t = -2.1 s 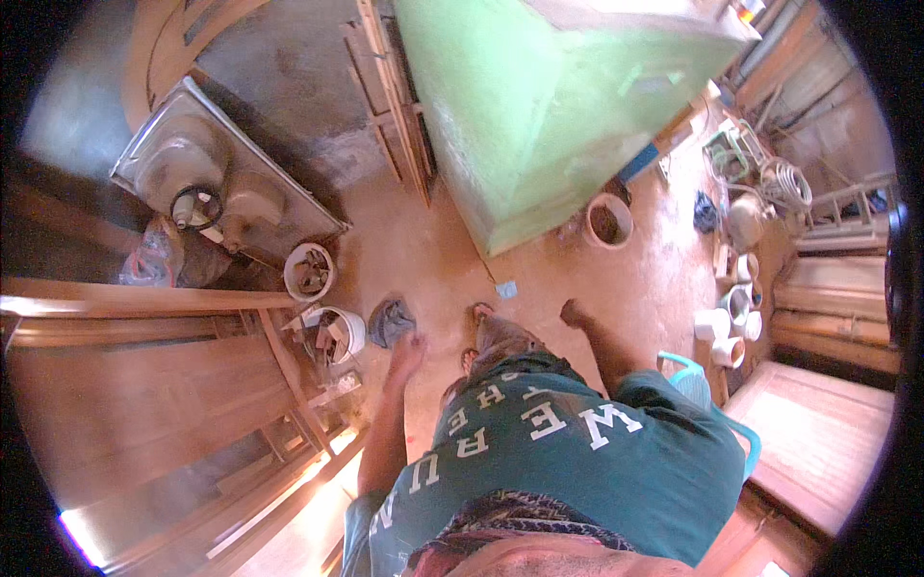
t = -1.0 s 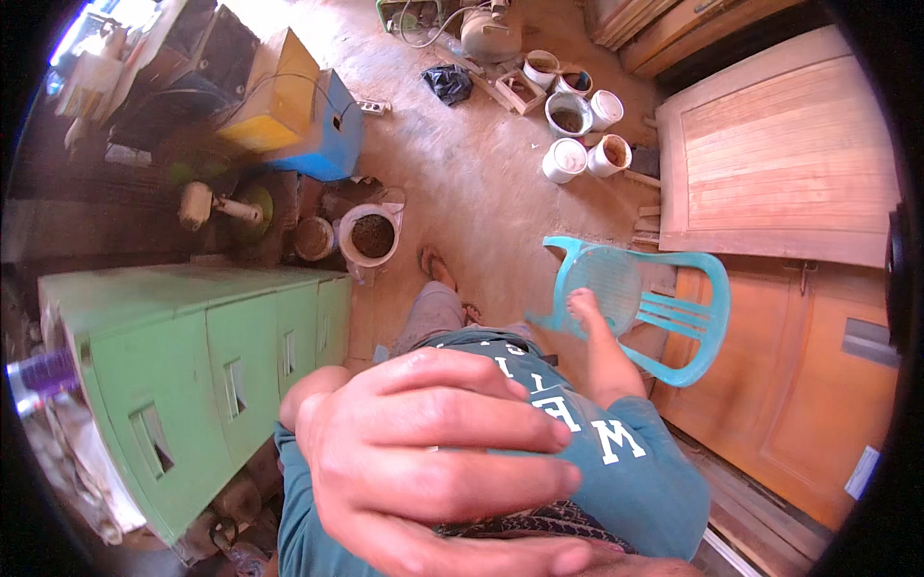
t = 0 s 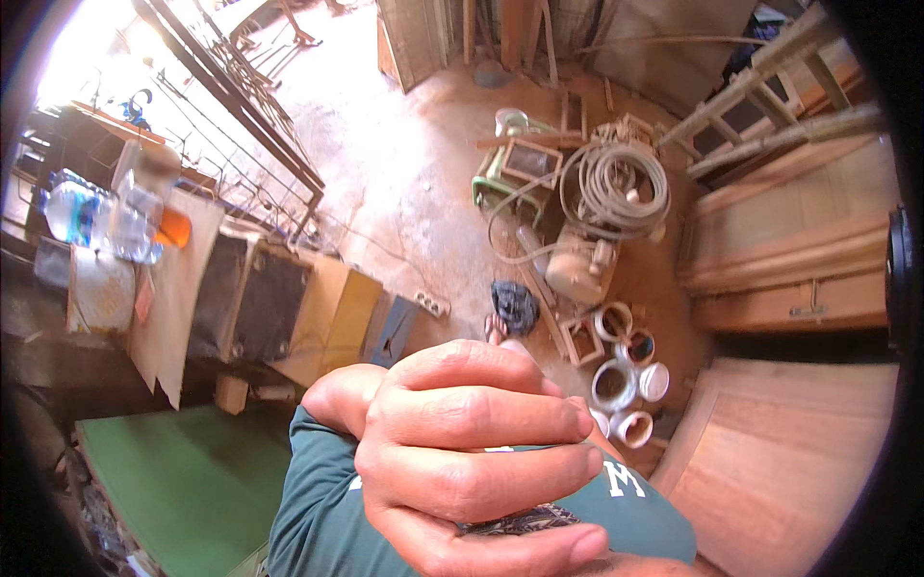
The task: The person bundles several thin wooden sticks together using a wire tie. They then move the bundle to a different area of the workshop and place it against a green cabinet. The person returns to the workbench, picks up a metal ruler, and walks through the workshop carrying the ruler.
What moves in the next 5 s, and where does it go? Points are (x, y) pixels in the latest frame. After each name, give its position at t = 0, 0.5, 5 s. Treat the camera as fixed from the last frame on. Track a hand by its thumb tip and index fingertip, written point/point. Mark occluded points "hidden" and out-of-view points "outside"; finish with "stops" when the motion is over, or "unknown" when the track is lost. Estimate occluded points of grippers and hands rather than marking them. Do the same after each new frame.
left hand: (562, 522)/(591, 505) outside unknown
right hand: (558, 404)/(555, 404) (561, 218)/(561, 218) unknown

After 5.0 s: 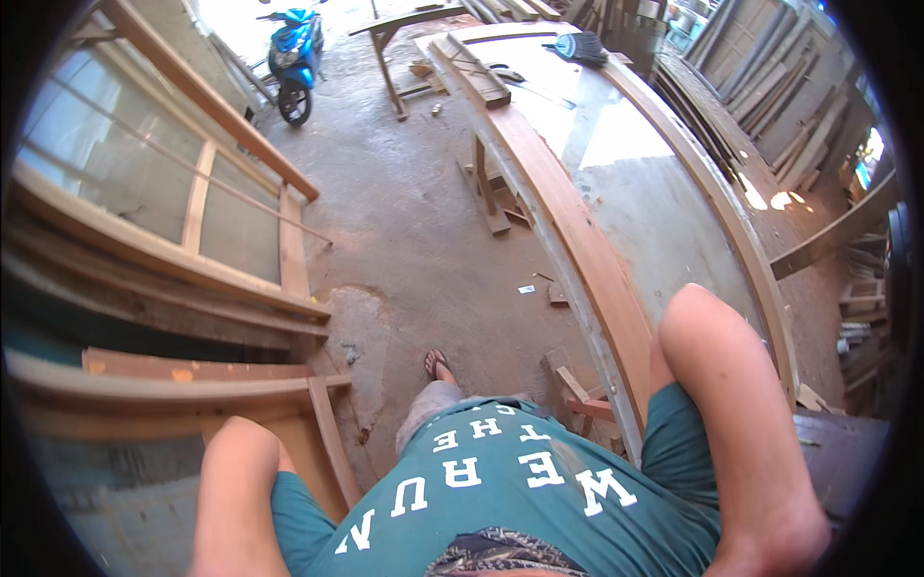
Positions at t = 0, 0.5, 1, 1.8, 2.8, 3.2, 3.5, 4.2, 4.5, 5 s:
hand saw with wooden handle: (523, 82) (523, 82) (523, 82) (524, 86) (528, 33) (564, 90) (575, 95) (596, 145) (598, 165) (603, 172)
slotted wooden miter box: (471, 69) (471, 69) (471, 69) (471, 69) (471, 69) (471, 69) (471, 69) (471, 69) (465, 81) (492, 102)

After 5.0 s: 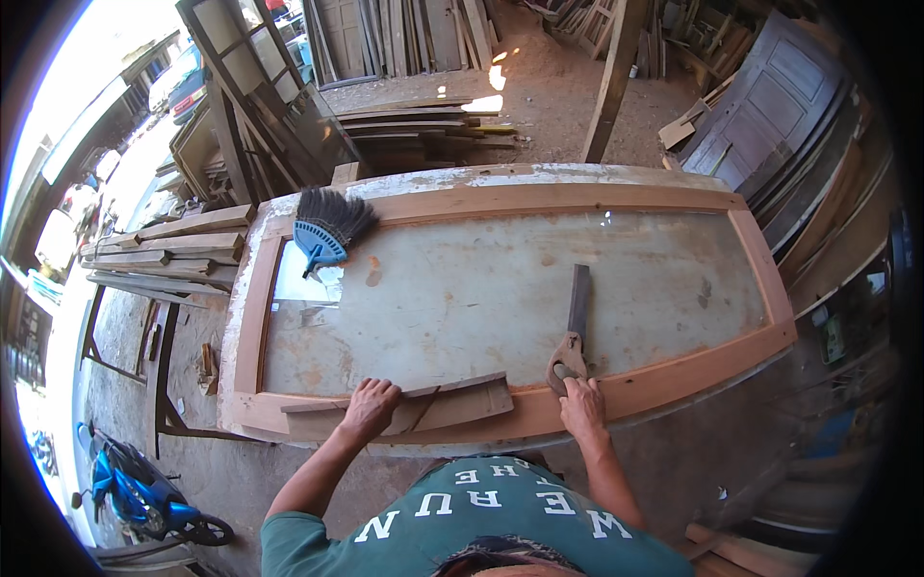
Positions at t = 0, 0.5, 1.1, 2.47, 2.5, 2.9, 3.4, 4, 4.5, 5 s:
hand saw with wooden handle: (575, 335) (570, 336) (610, 339) (671, 536) (677, 534) (718, 498) hidden hidden hidden hidden
slotted wooden miter box: (404, 410) (425, 415) (425, 416) (725, 479) (729, 480) (765, 491) (777, 464) (737, 470) (772, 384) (774, 315)
left hand: (391, 402)/(394, 398) (414, 411)/(408, 395) (403, 430)/(405, 412) (689, 495)/(699, 473) (695, 496)/(705, 474) (751, 497)/(760, 485) (789, 432)/(790, 423) (748, 259)/(734, 250) (783, 288)/(777, 272) (761, 285)/(755, 267)
right hand: (562, 400)/(567, 387) (550, 395)/(557, 383) (605, 377)/(601, 371) (680, 544)/(678, 540) (684, 542)/(683, 538) (725, 508)/(738, 502) (763, 490)/(771, 489) (740, 489)/(738, 496) (782, 407)/(783, 411) (783, 329)/(784, 328)

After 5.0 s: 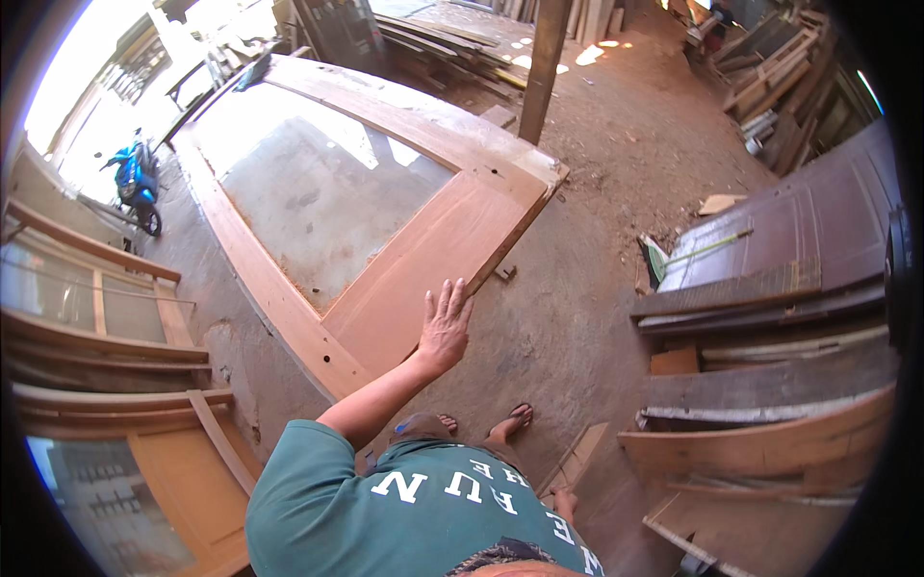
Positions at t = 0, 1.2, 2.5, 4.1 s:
slotted wooden miter box: (572, 466) hidden hidden (692, 152)
left hand: (464, 336)/(469, 296) (579, 210)/(574, 185) (607, 115)/(602, 115) (659, 63)/(659, 67)
right hand: (550, 490)/(566, 497) (621, 339)/(631, 342) (642, 171)/(648, 175) (691, 153)/(696, 164)

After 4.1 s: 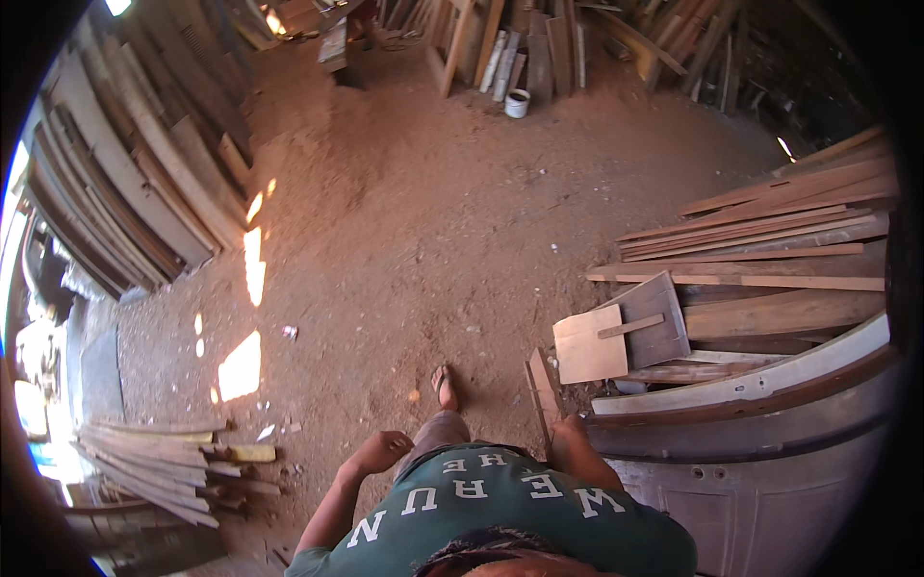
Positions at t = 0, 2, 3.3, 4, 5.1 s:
slotted wooden miter box: (546, 401) (595, 207) (600, 140) (583, 117) (596, 160)
right hand: (550, 426)/(565, 424) (596, 207)/(606, 214) (607, 147)/(615, 155) (593, 121)/(602, 131) (586, 156)/(592, 172)

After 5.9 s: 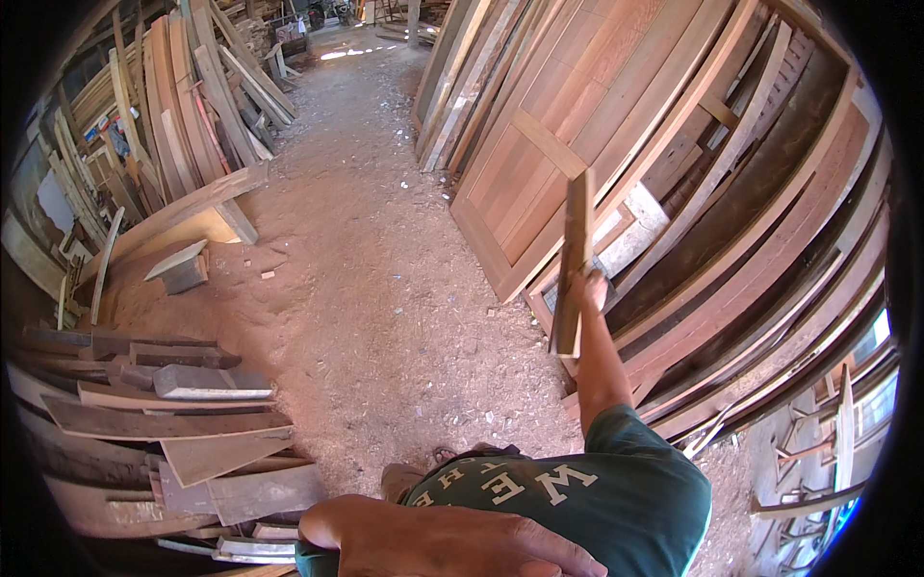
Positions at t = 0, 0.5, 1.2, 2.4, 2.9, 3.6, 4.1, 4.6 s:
slotted wooden miter box: (573, 263) (529, 331) (470, 318) (376, 170) (342, 133) (227, 122) (196, 143) (170, 153)
left hand: outside/(539, 568) (186, 335)/(260, 239) (279, 108)/(327, 77) (265, 59)/(276, 45) (258, 42)/(263, 34) (221, 118)/(219, 114) (190, 146)/(189, 146) (136, 167)/(135, 169)
right hand: (573, 275)/(587, 279) (530, 344)/(542, 342) (465, 323)/(480, 332) (366, 176)/(378, 177) (347, 132)/(355, 129) (236, 122)/(233, 124) (196, 140)/(196, 143) (174, 147)/(174, 148)

